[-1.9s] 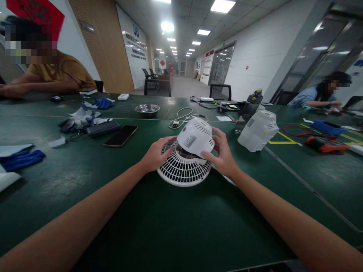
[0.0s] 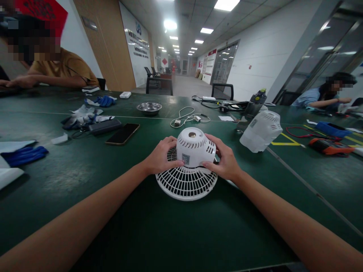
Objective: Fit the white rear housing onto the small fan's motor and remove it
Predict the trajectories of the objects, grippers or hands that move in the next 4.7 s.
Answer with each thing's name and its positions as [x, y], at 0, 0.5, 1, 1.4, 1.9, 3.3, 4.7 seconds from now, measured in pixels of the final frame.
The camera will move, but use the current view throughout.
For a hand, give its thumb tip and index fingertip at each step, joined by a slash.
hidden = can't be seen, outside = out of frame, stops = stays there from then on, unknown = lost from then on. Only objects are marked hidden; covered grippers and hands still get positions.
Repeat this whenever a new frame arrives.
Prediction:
left hand: [184, 162]/[185, 148] [185, 163]/[185, 149] [185, 164]/[185, 150] [184, 164]/[185, 150] [185, 164]/[186, 150] [180, 154]/[185, 137] [187, 173]/[187, 133]
right hand: [201, 164]/[204, 135] [201, 164]/[204, 136] [203, 162]/[204, 136] [203, 162]/[204, 135] [204, 161]/[204, 136] [202, 168]/[205, 132] [202, 172]/[197, 138]

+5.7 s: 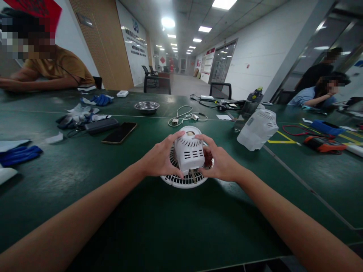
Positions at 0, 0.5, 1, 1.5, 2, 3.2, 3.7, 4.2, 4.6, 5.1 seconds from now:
white fan grille with motor: [187, 169] [184, 160] [183, 160] [189, 144] [188, 146] [181, 142] stops
white rear motor housing: [189, 150] [196, 144] [196, 142] [200, 142] hidden [223, 140] hidden hidden hidden hidden
stack of white housings: [257, 129] [257, 129] [257, 129] [257, 129] [257, 129] [261, 111] [243, 123] [262, 125] [264, 125] [267, 124]
left hand: [183, 176]/[183, 132] [162, 134]/[165, 133] [161, 133]/[166, 135] [172, 140]/[173, 140] [173, 141]/[170, 144] [168, 139]/[165, 140] stops
right hand: [200, 170]/[195, 136] [212, 152]/[210, 125] [197, 163]/[207, 127] [209, 142]/[200, 142] unknown

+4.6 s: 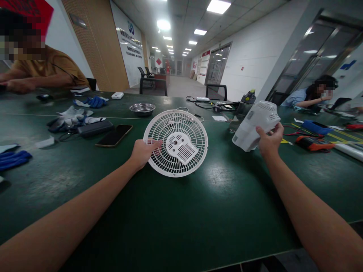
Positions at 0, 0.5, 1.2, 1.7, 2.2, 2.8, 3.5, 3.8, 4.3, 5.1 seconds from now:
white fan grille with motor: [176, 144] [176, 143] [177, 144] [177, 143] [184, 144] [177, 162] [177, 162] stops
white rear motor housing: hidden hidden [213, 135] [213, 138] [211, 136] [211, 136] [209, 135] [204, 133] [198, 132] [186, 144]
left hand: [163, 142]/[161, 143] [162, 142]/[160, 144] [162, 142]/[160, 143] [161, 140]/[160, 142] [162, 138]/[162, 140] [163, 141]/[166, 145] [164, 142]/[166, 146] [165, 142]/[165, 147] [165, 142]/[165, 147] [165, 144]/[166, 138]
right hand: [257, 127]/[274, 120] [263, 125]/[280, 118] [212, 143]/[221, 133] [211, 141]/[215, 131] [202, 146]/[194, 143] [191, 163]/[193, 142] [213, 142]/[219, 133] [217, 133]/[208, 137] [211, 137]/[210, 130] [195, 159]/[199, 133]

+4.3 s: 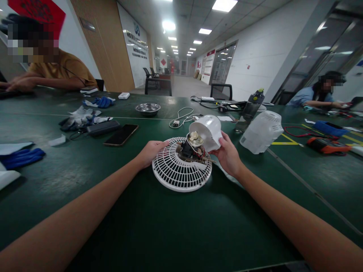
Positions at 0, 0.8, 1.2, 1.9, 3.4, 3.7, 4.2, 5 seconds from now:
white fan grille with motor: [182, 163] [183, 166] [184, 167] [183, 175] [186, 169] [186, 169] [185, 162] [181, 152]
white rear motor housing: [206, 133] [195, 145] [195, 146] [192, 151] [193, 150] [193, 151] [196, 143] [201, 135]
left hand: [171, 142]/[171, 147] [171, 144]/[171, 138] [173, 150]/[181, 143] [184, 166]/[185, 148] [190, 172]/[187, 132] [188, 169]/[187, 133] [167, 138]/[169, 134] [171, 140]/[171, 139]
right hand: [218, 138]/[217, 131] [202, 160]/[206, 134] [200, 163]/[203, 134] [198, 166]/[198, 137] [203, 169]/[200, 135] [194, 172]/[200, 133] [199, 162]/[207, 129] [206, 148]/[204, 142]

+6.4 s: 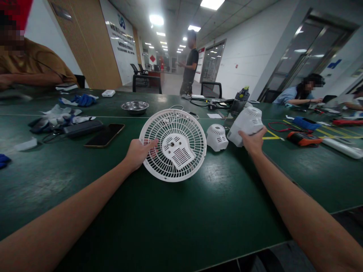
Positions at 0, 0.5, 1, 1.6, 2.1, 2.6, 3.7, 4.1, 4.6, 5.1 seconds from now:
white fan grille with motor: [173, 145] [174, 146] [174, 146] [174, 146] [174, 146] [174, 146] [170, 141] [176, 139] [169, 159] [169, 163]
white rear motor housing: hidden hidden hidden hidden hidden [220, 119] [201, 134] [201, 134] [201, 134] [197, 136]
stack of white housings: [246, 126] [244, 110] [231, 119] [250, 123] [254, 122] [246, 127] stops
left hand: [159, 140]/[156, 144] [159, 140]/[157, 143] [159, 140]/[157, 143] [158, 141]/[157, 143] [158, 141]/[157, 143] [158, 141]/[157, 145] [152, 136]/[151, 139] [137, 126]/[155, 141] [155, 140]/[161, 143] [157, 143]/[162, 144]
right hand: [240, 133]/[259, 125] [231, 124]/[249, 120] [225, 128]/[241, 123] [249, 126]/[263, 122] [253, 123]/[269, 116] [221, 131]/[233, 120] [188, 146]/[178, 151] [196, 140]/[194, 135] [186, 158]/[191, 139] [197, 147]/[199, 133]

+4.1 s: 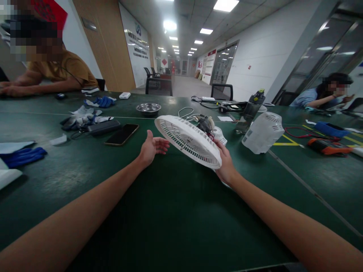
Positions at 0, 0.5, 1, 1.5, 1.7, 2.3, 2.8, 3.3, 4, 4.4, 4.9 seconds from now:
white fan grille with motor: [188, 141] [181, 161] [180, 164] [181, 164] [181, 164] [182, 167] [182, 178] [182, 178] [188, 171] [191, 172] [191, 172]
white rear motor housing: [219, 137] [219, 137] [212, 139] [213, 137] [211, 133] [193, 147] [194, 150] [191, 152] [198, 154] stops
left hand: [152, 127]/[168, 142] [168, 140]/[173, 144] [170, 144]/[174, 145] [169, 144]/[173, 145] [170, 143]/[174, 145] [171, 141]/[174, 135] [183, 164]/[186, 147] [184, 166]/[187, 150] [182, 157]/[185, 140] [190, 176]/[183, 129] [189, 176]/[188, 135]
right hand: [209, 143]/[207, 138] [198, 160]/[204, 142] [209, 150]/[211, 136] [216, 142]/[222, 134] [224, 133]/[217, 134] [201, 161]/[204, 134] [199, 165]/[200, 135] [195, 167]/[197, 134] [201, 171]/[203, 132] [204, 172]/[201, 135] [202, 174]/[199, 138]

